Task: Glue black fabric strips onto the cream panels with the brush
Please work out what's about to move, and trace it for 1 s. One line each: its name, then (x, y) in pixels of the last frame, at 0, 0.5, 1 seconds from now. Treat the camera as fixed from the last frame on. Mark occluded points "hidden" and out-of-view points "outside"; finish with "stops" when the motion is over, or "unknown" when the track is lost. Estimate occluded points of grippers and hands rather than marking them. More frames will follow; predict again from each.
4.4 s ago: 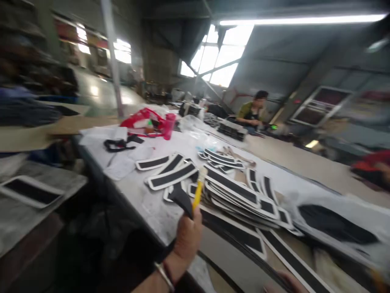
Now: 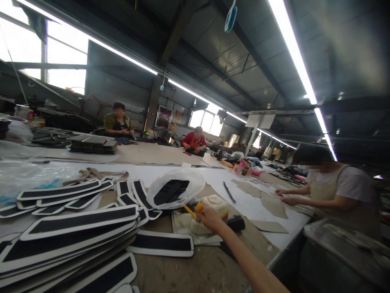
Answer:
yellow-handled glue brush: (199, 208) (203, 218) (210, 233)

